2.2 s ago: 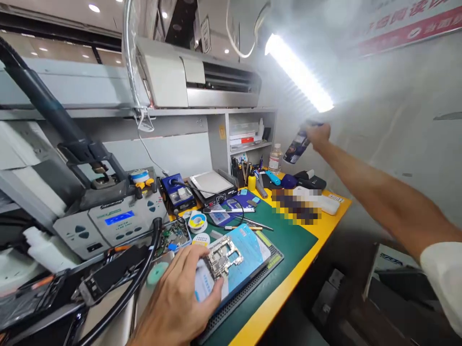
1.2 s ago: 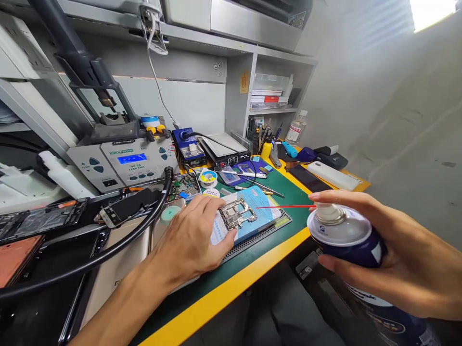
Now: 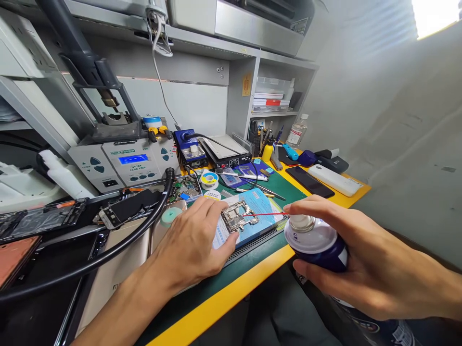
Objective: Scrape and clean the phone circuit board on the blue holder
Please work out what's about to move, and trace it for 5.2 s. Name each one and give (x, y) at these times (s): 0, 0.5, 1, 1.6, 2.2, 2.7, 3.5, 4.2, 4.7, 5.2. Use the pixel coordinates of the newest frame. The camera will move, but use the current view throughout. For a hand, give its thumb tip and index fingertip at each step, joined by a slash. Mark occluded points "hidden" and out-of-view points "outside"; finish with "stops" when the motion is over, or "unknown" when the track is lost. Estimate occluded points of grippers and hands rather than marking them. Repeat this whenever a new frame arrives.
dark blue spray can with red straw: (343, 279) (342, 278) (343, 278) (343, 280) (343, 278) (347, 278) (339, 274) (322, 157) (318, 129) (314, 130)

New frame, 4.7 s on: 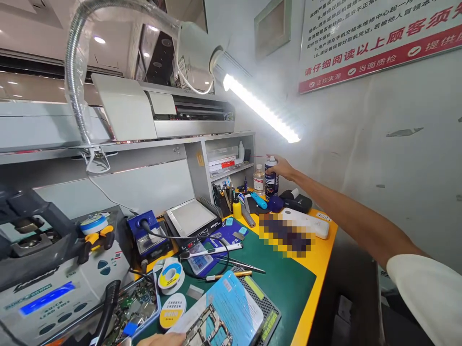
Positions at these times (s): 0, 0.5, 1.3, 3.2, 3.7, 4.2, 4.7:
white toothbrush with dark grip: (224, 249) (224, 249) (251, 274) hidden (242, 310) (252, 308) (234, 309)
right hand: (263, 161)/(263, 158) (258, 177)/(258, 174) (264, 268)/(267, 268) unknown

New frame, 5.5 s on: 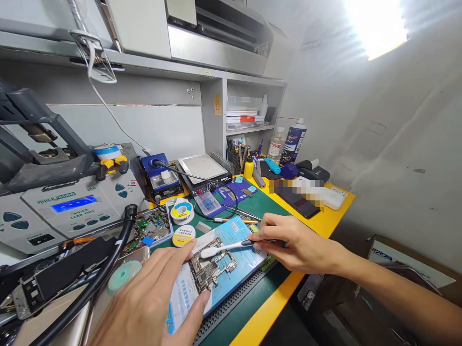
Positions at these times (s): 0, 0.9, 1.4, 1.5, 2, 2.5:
white toothbrush with dark grip: (242, 245) (257, 248) (252, 247) (247, 243) (257, 249) (253, 249)
right hand: (261, 248)/(251, 246) (261, 247)/(257, 251) (264, 247)/(257, 249) (262, 244)/(255, 247) (264, 249)/(260, 254) (267, 250)/(260, 256)

